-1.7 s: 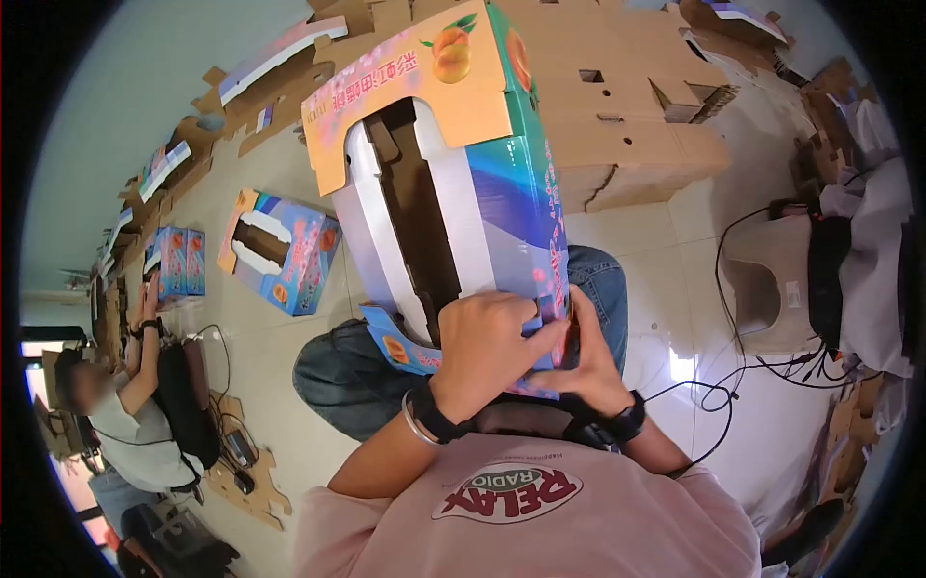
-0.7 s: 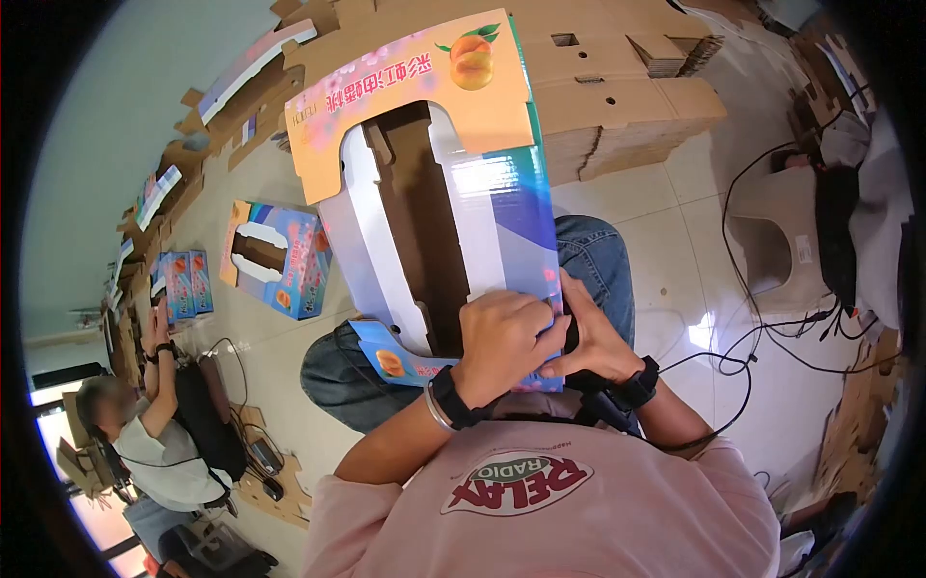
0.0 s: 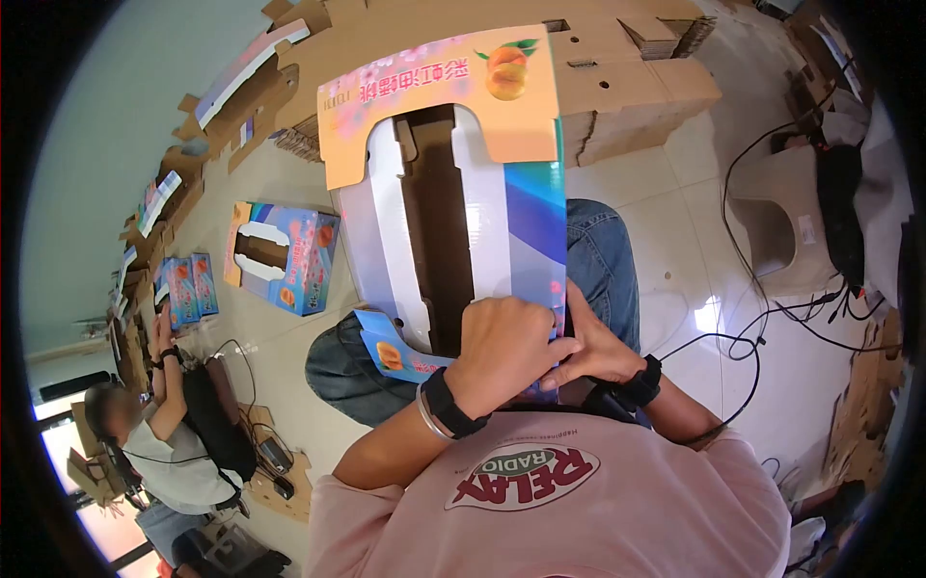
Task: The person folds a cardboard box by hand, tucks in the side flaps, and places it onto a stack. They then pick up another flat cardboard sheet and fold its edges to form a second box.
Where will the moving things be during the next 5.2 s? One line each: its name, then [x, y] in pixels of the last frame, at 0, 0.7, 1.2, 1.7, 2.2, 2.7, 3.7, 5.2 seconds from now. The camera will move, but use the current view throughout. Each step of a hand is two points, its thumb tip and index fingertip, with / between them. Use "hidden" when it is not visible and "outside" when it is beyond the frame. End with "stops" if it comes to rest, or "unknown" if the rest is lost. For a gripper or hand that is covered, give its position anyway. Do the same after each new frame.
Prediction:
printed cardboard peach box: [446, 210] [464, 214] [466, 214] [465, 215] [452, 219] [457, 189] [372, 181] [408, 177]
left hand: [570, 340]/[528, 338] [571, 367]/[543, 367] [573, 361]/[537, 354] [572, 360]/[554, 349] [546, 367]/[552, 312] [379, 369]/[338, 306] [446, 363]/[336, 298] [464, 352]/[435, 285]
right hand: [542, 388]/[545, 273] [552, 408]/[555, 289] [552, 374]/[550, 288] [562, 392]/[551, 297] [537, 383]/[542, 304] [593, 340]/[575, 269] [390, 337]/[446, 315] [507, 303]/[506, 263]

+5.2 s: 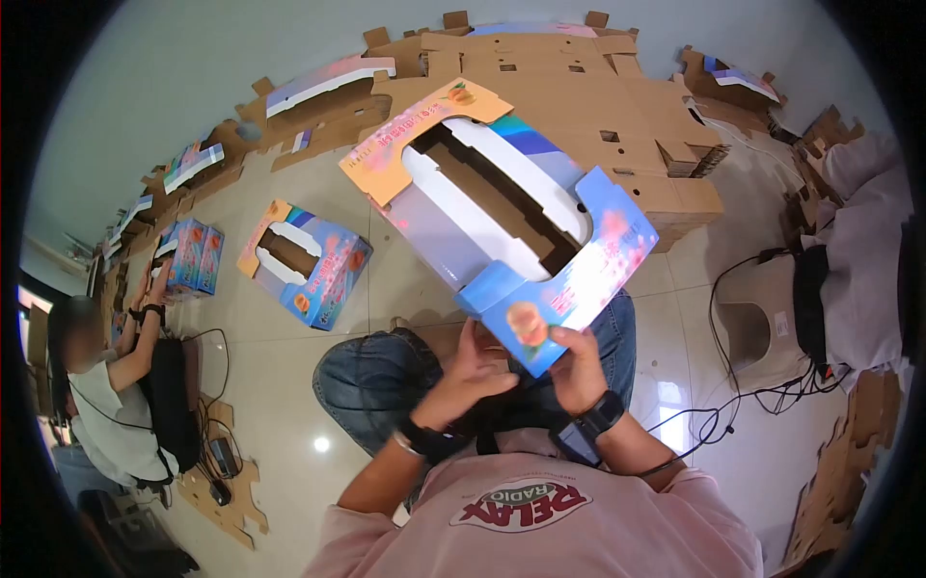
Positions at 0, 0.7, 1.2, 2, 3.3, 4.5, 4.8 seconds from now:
printed cardboard peach box: [499, 217] [491, 241] [496, 245] [515, 229] [512, 242] [498, 245] [491, 247]
left hand: [507, 369]/[487, 313] [271, 330]/[249, 282] [375, 320]/[385, 316] [371, 328]/[384, 324] stops
right hand: [555, 330]/[552, 305] [634, 331]/[612, 291] [624, 245]/[619, 224] [646, 247]/[650, 241] [674, 289]/[653, 280] [582, 185]/[573, 146] [579, 195]/[578, 153]

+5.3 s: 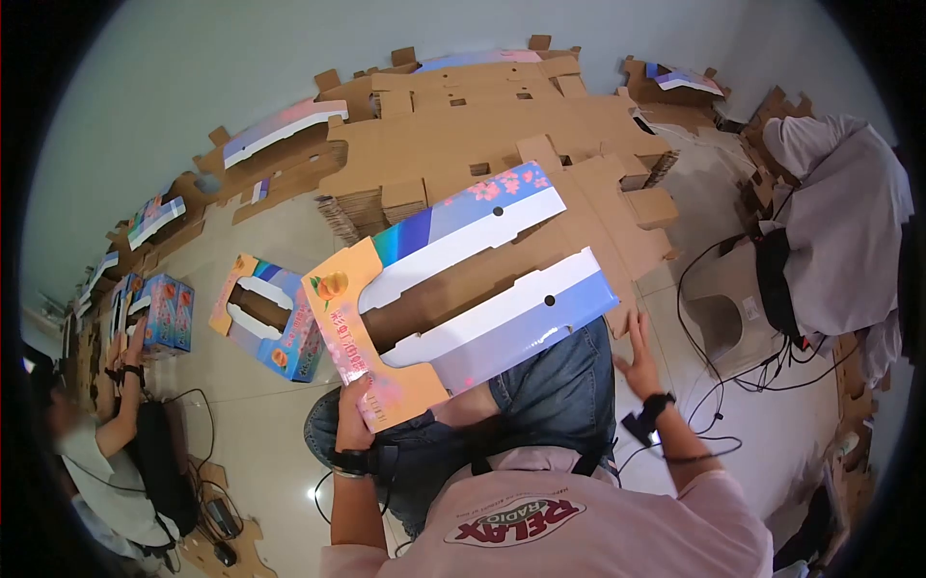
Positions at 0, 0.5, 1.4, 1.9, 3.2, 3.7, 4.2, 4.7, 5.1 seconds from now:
printed cardboard peach box: [466, 289] [470, 281] [495, 243] [497, 257] [476, 269] [476, 277] [496, 251] [498, 239] [498, 239]
left hand: [363, 377]/[371, 368] [398, 407]/[406, 388] [505, 375]/[503, 327] [568, 326]/[563, 286] [577, 324]/[564, 305] [408, 364]/[360, 322] [459, 359]/[458, 330] [479, 355]/[461, 321] [481, 358]/[464, 323]
right hand: [616, 357]/[634, 312] [544, 397]/[564, 345] [560, 345]/[548, 301] [568, 375]/[557, 312] [561, 387]/[544, 332] [568, 374]/[547, 324] [596, 305]/[613, 258] [444, 317]/[451, 281] [442, 317]/[454, 297]

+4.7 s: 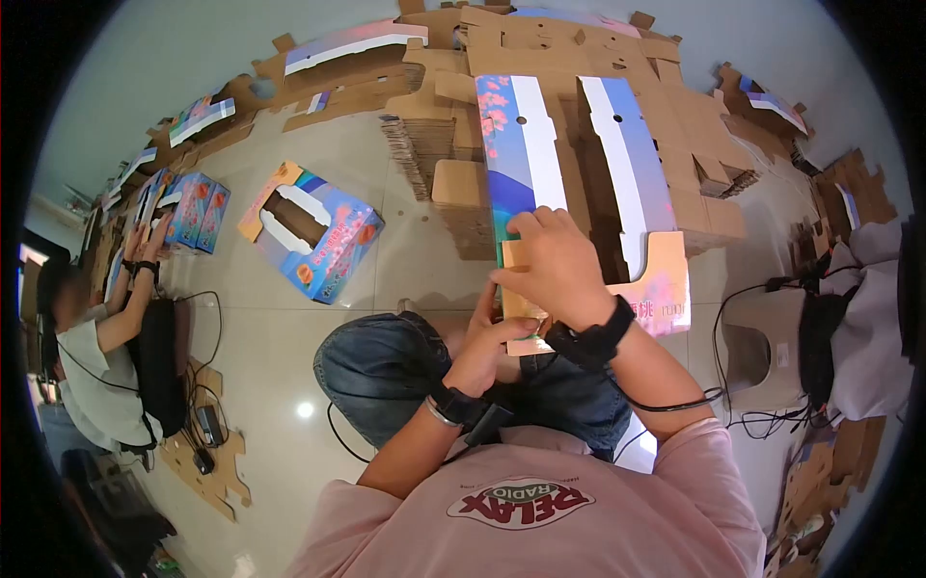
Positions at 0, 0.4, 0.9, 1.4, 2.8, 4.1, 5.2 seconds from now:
printed cardboard peach box: [582, 202] [580, 203] [581, 208] [577, 210] [276, 241] [513, 257] [498, 243]
left hand: [529, 322]/[516, 279] [530, 325]/[519, 282] [538, 332]/[523, 284] [532, 337]/[523, 294] [285, 428]/[280, 360] [441, 362]/[454, 317] [460, 391]/[448, 334]
right hand: [504, 271]/[521, 233] [500, 270]/[518, 252] [501, 276]/[514, 259] [508, 279]/[512, 265] [514, 407]/[514, 401] [538, 395]/[556, 369] [521, 376]/[516, 353]

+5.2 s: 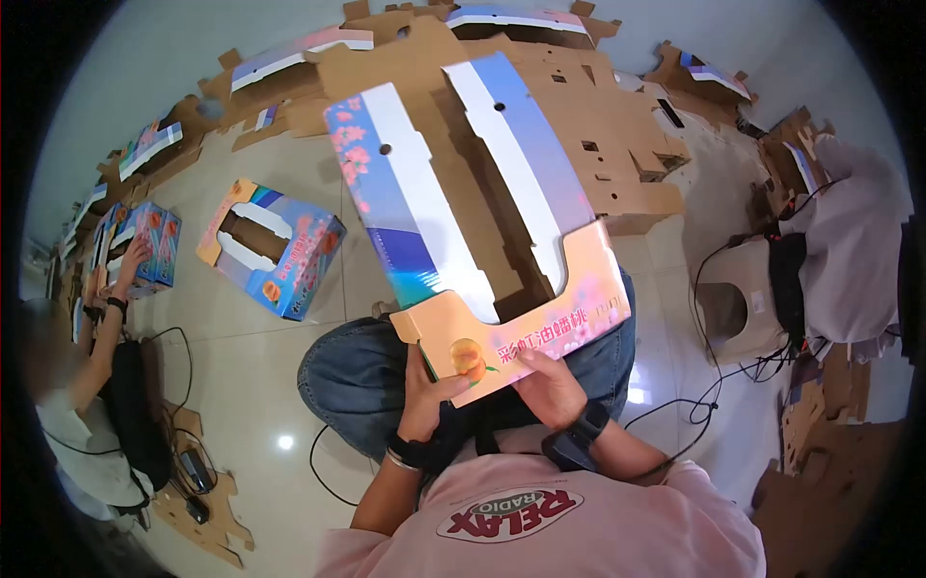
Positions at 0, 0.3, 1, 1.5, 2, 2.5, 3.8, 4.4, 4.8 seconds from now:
printed cardboard peach box: [480, 224] [475, 196] [500, 266] [494, 266] [489, 269] [452, 256] [504, 274] [443, 244] [429, 259]
left hand: [466, 380]/[441, 325] [506, 381]/[465, 313] [367, 331]/[381, 301] [401, 322]/[411, 300] [404, 331]/[406, 305] [412, 348]/[397, 324] [375, 341]/[355, 316] [390, 338]/[374, 321] [396, 360]/[367, 333]
right hand: [524, 353]/[513, 333] [568, 318]/[549, 295] [632, 327]/[611, 295] [620, 325]/[603, 283] [611, 320]/[593, 290] [576, 307]/[591, 263] [626, 321]/[609, 292] [642, 261]/[632, 215] [554, 274]/[551, 207]

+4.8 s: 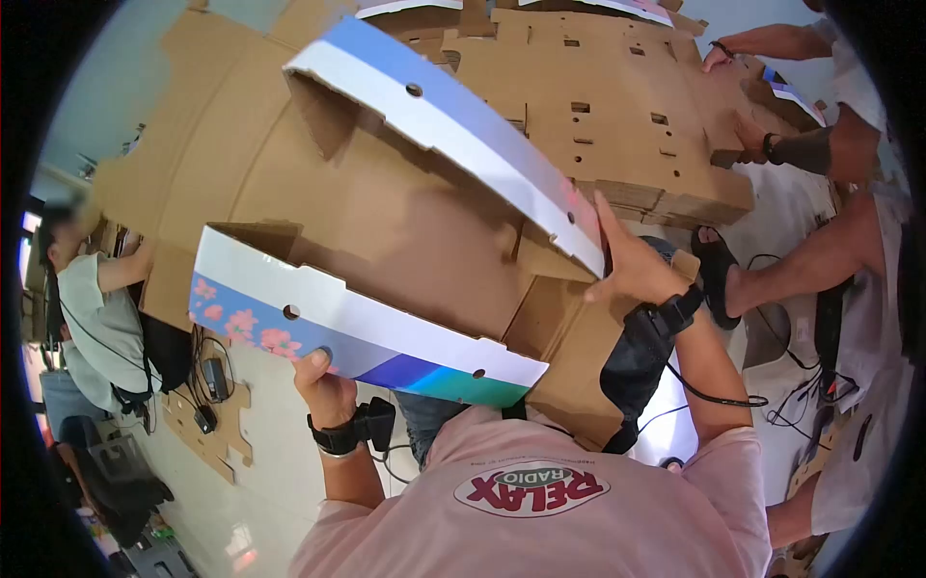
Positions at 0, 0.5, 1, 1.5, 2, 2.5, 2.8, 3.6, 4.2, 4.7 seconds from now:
printed cardboard peach box: [391, 231] [377, 239] [367, 234] [373, 229] [380, 231] [397, 231] [411, 248] [454, 241] [455, 245] [542, 71]
left hand: [315, 352]/[308, 308] [299, 365]/[306, 326] [304, 380]/[306, 337] [302, 374]/[300, 330] [305, 354]/[309, 312] [315, 327]/[324, 280] [317, 300]/[320, 266] [268, 259]/[248, 244] [254, 306]/[250, 265] [147, 122]/[174, 90]
right hand: [591, 289]/[606, 189] [614, 177]/[594, 188] [540, 196]/[557, 153] [568, 183]/[563, 199] [571, 212]/[577, 204] [519, 254]/[550, 226] [521, 275]/[548, 233] [603, 316]/[603, 326] [629, 319]/[601, 311] [807, 177]/[791, 153]

